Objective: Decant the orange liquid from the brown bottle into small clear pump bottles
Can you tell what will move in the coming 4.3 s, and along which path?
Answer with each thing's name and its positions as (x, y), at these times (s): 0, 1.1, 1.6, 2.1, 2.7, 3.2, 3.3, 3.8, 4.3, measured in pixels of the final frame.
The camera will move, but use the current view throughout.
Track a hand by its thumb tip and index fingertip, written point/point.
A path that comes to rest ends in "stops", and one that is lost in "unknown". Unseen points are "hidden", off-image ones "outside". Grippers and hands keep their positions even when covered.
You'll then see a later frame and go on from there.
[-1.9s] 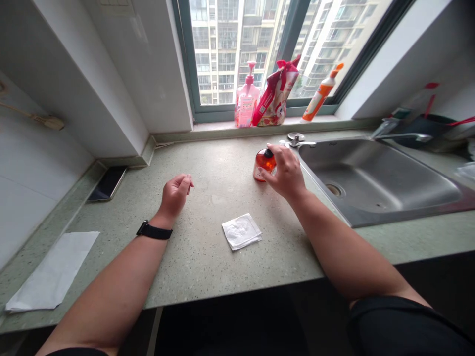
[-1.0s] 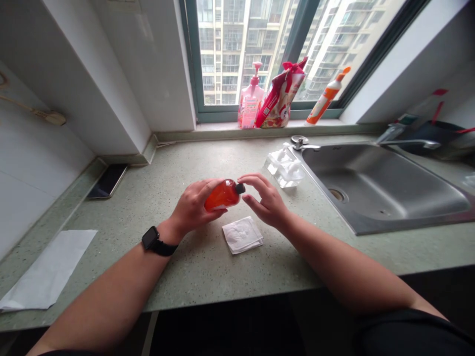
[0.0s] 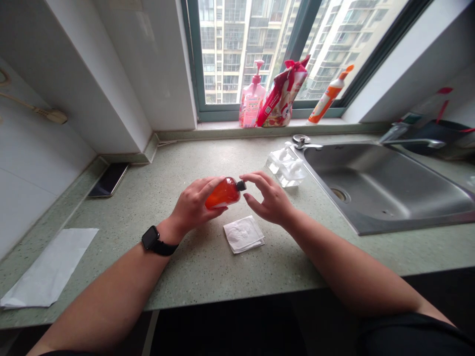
brown bottle with white label: (220, 195) (212, 188) (168, 173) (165, 181) stops
small black screw cap: (241, 186) (251, 187) (259, 178) (260, 179) (255, 175) stops
clear square bottle: (290, 172) (290, 172) (290, 172) (290, 172) (290, 172) (290, 172) (290, 172) (284, 173) (237, 200)
left hand: (226, 207)/(227, 179) (218, 201)/(215, 171) (178, 177)/(153, 152) (174, 170)/(144, 147) (180, 184)/(184, 179) (212, 197)/(200, 212) (213, 197)/(201, 213) (215, 197)/(211, 203) (238, 225)/(229, 180)
right hand: (246, 194)/(240, 182) (252, 189)/(243, 185) (255, 182)/(256, 176) (259, 183)/(254, 179) (254, 178)/(250, 171) (291, 159)/(308, 139) (290, 165)/(300, 152) (284, 168)/(290, 168) (240, 192)/(249, 189)

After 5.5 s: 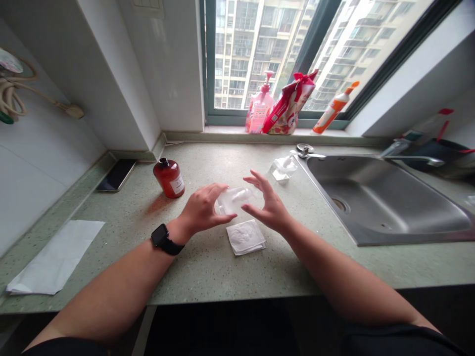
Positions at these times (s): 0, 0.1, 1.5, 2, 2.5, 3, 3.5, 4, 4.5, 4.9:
white pump head with tube: (246, 193) (246, 194) (247, 183) (250, 192) (264, 184) (269, 180) (268, 178) (265, 185) (275, 178) (276, 185)
left hand: (236, 216)/(230, 190) (237, 217)/(231, 192) (233, 210)/(224, 186) (236, 216)/(229, 191) (232, 210)/(225, 187) (229, 206)/(223, 184) stops
right hand: (242, 205)/(250, 171) (239, 203)/(251, 171) (252, 189)/(254, 176) (241, 199)/(242, 191) (257, 190)/(257, 183) (263, 188)/(262, 181) (264, 185)/(263, 180) (261, 193)/(260, 187) (271, 182)/(269, 179) (275, 191)/(274, 191)

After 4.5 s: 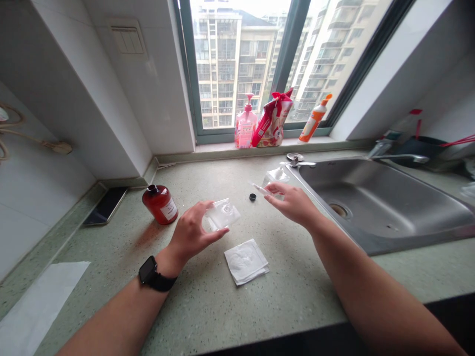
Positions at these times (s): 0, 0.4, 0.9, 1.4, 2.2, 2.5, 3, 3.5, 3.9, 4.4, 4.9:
brown bottle with white label: (160, 205) (160, 205) (160, 205) (160, 205) (160, 205) (160, 205) (160, 205) (160, 205) (157, 207) (196, 208) (215, 215)
clear square bottle: (221, 215) (220, 216) (221, 216) (221, 216) (222, 216) (224, 213) (232, 215) (244, 199) (244, 197) (246, 194) (251, 192)
white pump head with tube: (267, 194) (271, 199) (270, 203) (271, 203) (266, 201) (266, 201) (266, 201) hidden hidden hidden hidden
left hand: (226, 229)/(215, 206) (225, 229)/(215, 205) (226, 229)/(216, 206) (226, 230)/(216, 205) (228, 231)/(216, 206) (230, 233)/(218, 204) (234, 239)/(223, 203) (156, 188)/(128, 169) (165, 210)/(158, 193) (206, 216)/(199, 189) (227, 227)/(215, 199)
right hand: (265, 196)/(264, 194) (272, 204)/(271, 205) (272, 203)/(269, 205) (269, 207)/(269, 202) (266, 197)/(264, 190) (244, 224)/(237, 198) (236, 231)/(231, 206) (243, 213)/(243, 191) (244, 211)/(246, 189) (247, 209)/(250, 185) (250, 207)/(255, 179)

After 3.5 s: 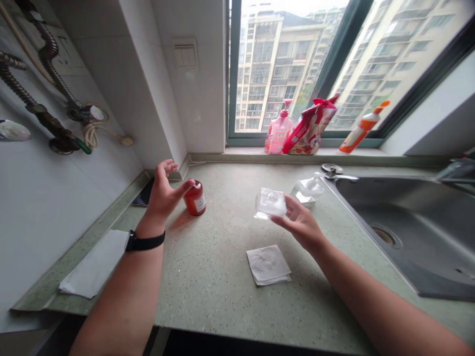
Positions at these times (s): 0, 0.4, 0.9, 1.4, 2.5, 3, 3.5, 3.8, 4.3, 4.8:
brown bottle with white label: (195, 199) (192, 198) (229, 204) (245, 214) (247, 218) (250, 219) stops
clear square bottle: (271, 204) (272, 202) (274, 200) (280, 198) (280, 204) (280, 203) stops
left hand: (193, 182)/(173, 162) (196, 202)/(191, 186) (234, 214)/(229, 188) (253, 228)/(243, 200) (257, 232)/(244, 206) (259, 233)/(246, 207) stops
right hand: (269, 217)/(271, 196) (271, 215)/(274, 195) (273, 214)/(279, 191) (278, 213)/(286, 186) (285, 214)/(285, 187) (287, 213)/(288, 188) (289, 211)/(290, 187) stops

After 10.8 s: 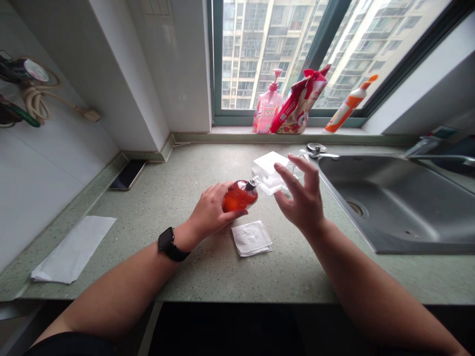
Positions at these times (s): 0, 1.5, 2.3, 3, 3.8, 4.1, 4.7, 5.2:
right hand: (282, 187)/(277, 166) (281, 187)/(276, 167) (282, 187)/(276, 167) (283, 194)/(276, 167) (267, 191)/(274, 165) stops

